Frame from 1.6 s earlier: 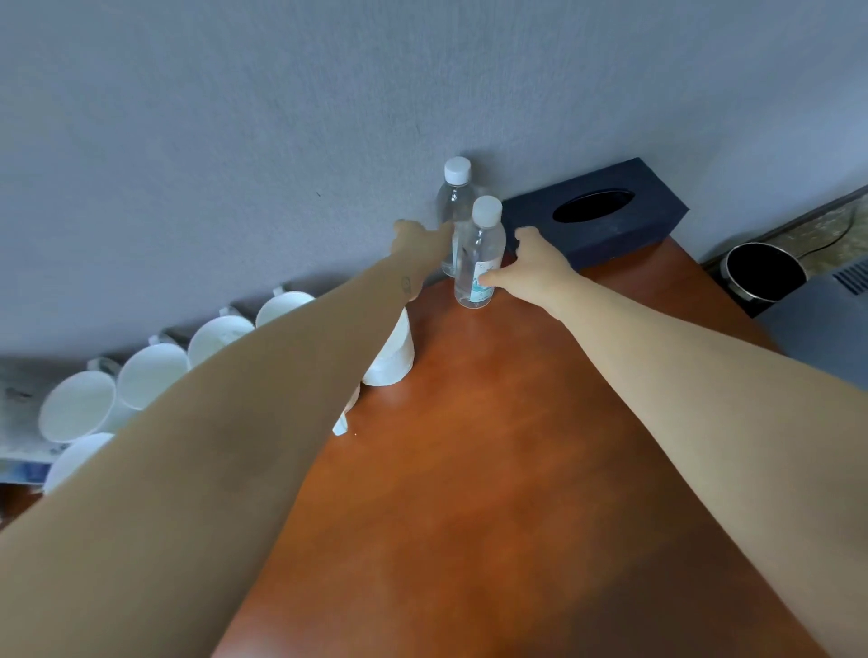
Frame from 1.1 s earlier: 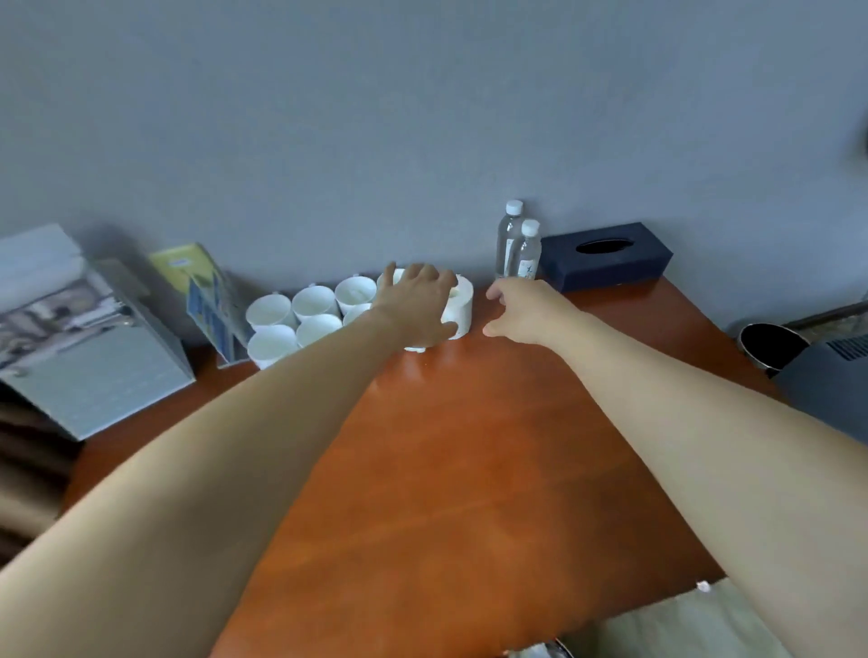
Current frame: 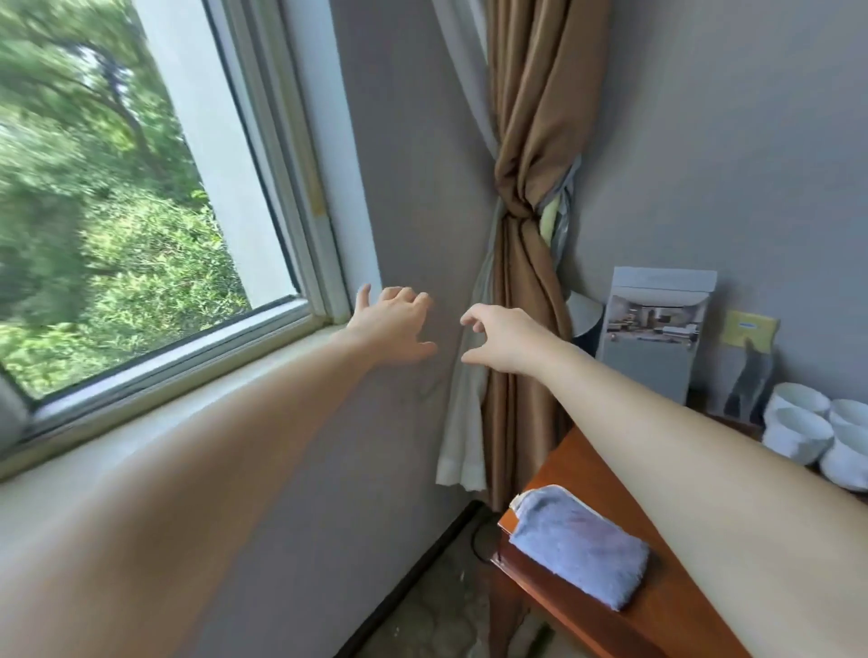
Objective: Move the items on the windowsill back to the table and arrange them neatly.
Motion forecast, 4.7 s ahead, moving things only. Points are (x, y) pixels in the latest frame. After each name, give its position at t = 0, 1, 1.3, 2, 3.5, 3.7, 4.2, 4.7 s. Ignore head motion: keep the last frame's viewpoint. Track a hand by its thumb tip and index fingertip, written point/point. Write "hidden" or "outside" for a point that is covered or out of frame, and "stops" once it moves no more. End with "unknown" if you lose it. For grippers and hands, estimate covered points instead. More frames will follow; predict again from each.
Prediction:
dark navy tissue box: hidden outside outside outside (321, 382) (464, 386) (740, 403) outside
left hand: (439, 343)/(427, 303) outside outside unknown
right hand: (462, 355)/(462, 321) outside outside outside (380, 376)/(387, 372) (524, 392)/(534, 392) (837, 449)/(851, 440) outside

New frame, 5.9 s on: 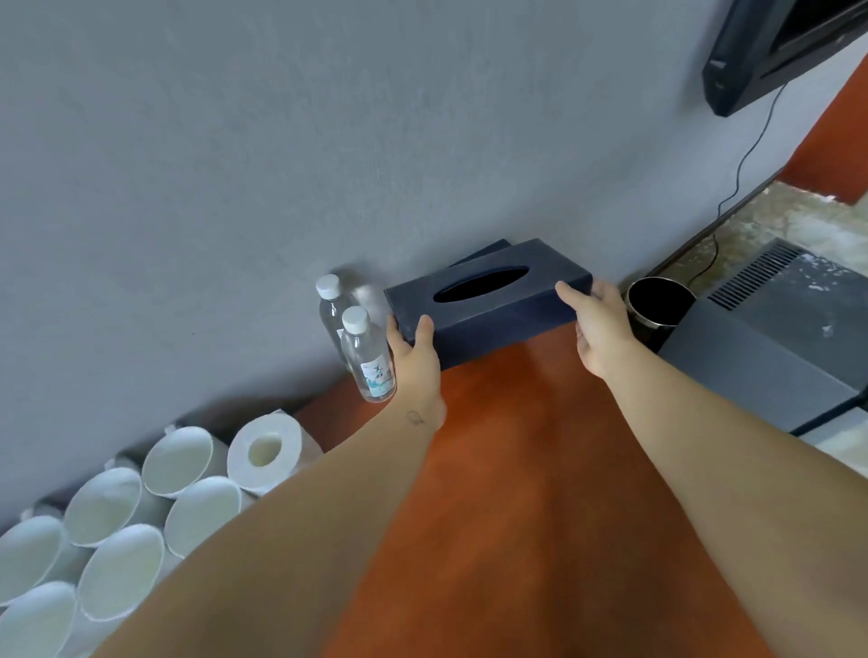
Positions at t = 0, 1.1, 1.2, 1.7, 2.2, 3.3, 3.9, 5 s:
dark navy tissue box: (488, 298) (469, 267) stops
left hand: (425, 313)/(387, 312) (438, 297)/(406, 294) (437, 295)/(403, 295) (454, 321)/(429, 327) (341, 438)/(351, 399) unknown
right hand: (554, 288)/(570, 283) (518, 249)/(531, 258) (520, 248)/(533, 256) (500, 272)/(513, 282) (398, 357)/(407, 348) unknown

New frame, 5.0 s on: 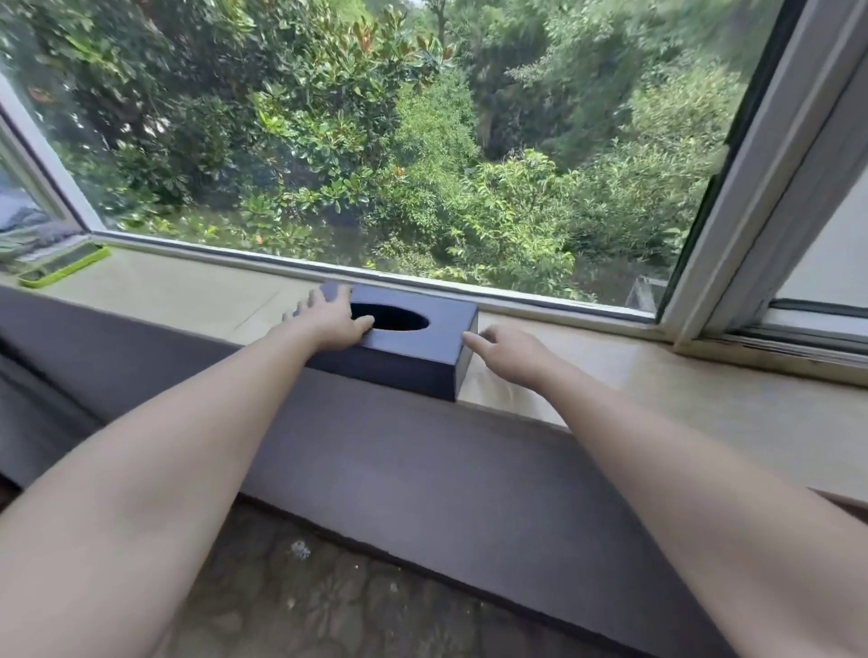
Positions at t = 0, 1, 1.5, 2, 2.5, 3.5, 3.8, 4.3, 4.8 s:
dark navy tissue box: (393, 336) outside hidden hidden hidden hidden hidden hidden hidden
left hand: (369, 316)/(345, 290) (769, 356)/(780, 366) outside unknown
right hand: (465, 330)/(480, 354) outside unknown

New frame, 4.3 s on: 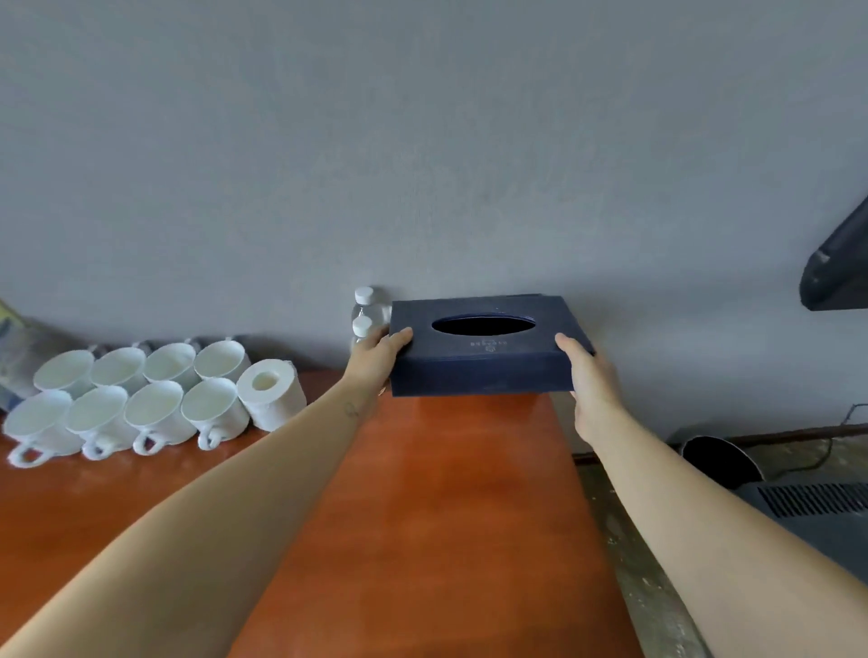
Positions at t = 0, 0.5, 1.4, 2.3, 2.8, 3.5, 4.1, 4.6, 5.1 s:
dark navy tissue box: (484, 343) (480, 326) (469, 306) (469, 306) hidden hidden hidden hidden hidden
left hand: (409, 332)/(410, 325) (438, 295)/(427, 288) (447, 397)/(422, 351) outside outside outside outside outside unknown
right hand: (558, 336)/(568, 332) (549, 300)/(561, 295) (500, 321)/(508, 291) outside outside outside outside outside unknown

